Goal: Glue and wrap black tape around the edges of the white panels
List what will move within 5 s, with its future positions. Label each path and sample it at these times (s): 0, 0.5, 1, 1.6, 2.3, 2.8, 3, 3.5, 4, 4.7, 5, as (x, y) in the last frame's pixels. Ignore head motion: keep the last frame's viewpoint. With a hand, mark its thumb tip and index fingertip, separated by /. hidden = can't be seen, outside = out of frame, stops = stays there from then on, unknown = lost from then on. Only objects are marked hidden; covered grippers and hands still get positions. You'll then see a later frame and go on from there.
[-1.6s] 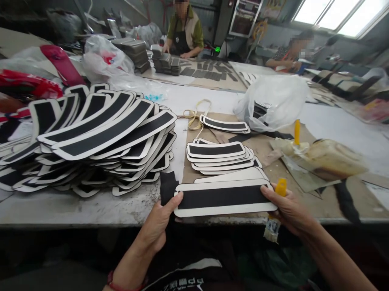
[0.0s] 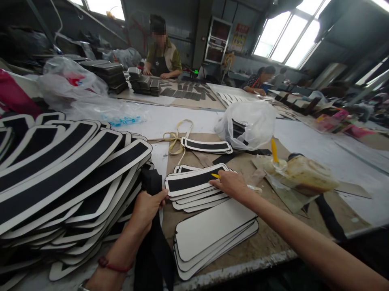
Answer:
yellow-handled glue brush: (234, 182) (260, 185) (256, 186) (270, 214) (223, 233) (257, 222) (265, 220) (262, 236) (225, 241) (255, 225) (267, 221)
bunch of black tape strips: (151, 186) (150, 189) (146, 203) (151, 238) (159, 238) stops
left hand: (171, 190)/(168, 193) (170, 191)/(167, 195) (167, 203)/(161, 219) (178, 246)/(173, 245) (180, 252)/(177, 245) stops
right hand: (212, 180)/(221, 180) (242, 177)/(244, 181) (242, 180)/(241, 183) (271, 187)/(259, 198) (225, 217)/(223, 223) (255, 215)/(253, 217) (262, 214)/(260, 216) (253, 228)/(248, 227) (231, 227)/(224, 233) (254, 220)/(252, 222) (265, 216)/(262, 218)

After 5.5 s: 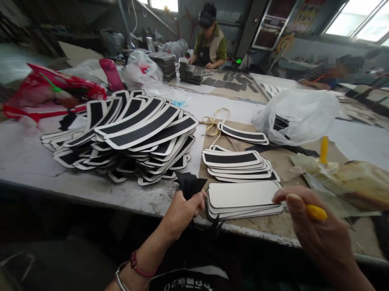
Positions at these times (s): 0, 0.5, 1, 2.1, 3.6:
yellow-handled glue brush: (301, 207) (246, 218) (266, 223) (239, 191) (282, 194)
bunch of black tape strips: (190, 187) (198, 208) (203, 221) (194, 182) (197, 180)
single black tape strip: hidden (222, 203) (258, 218) (240, 199) (236, 194)
left hand: (205, 192)/(206, 199) (219, 220)/(221, 231) (222, 243)/(220, 255) (212, 193)/(208, 195) (215, 192)/(205, 189)
right hand: (285, 197)/(276, 201) (226, 198)/(231, 206) (261, 195)/(258, 202) (221, 192)/(228, 197) (262, 188)/(266, 188)

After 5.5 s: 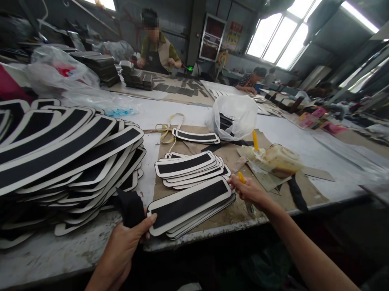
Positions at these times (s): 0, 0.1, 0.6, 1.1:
left hand: (158, 213)/(150, 217) (159, 213)/(151, 217) (160, 213)/(153, 215) (158, 214)/(157, 210)
right hand: (231, 176)/(228, 187) (230, 177)/(230, 190) (222, 188)/(233, 191) (222, 189)/(228, 192)

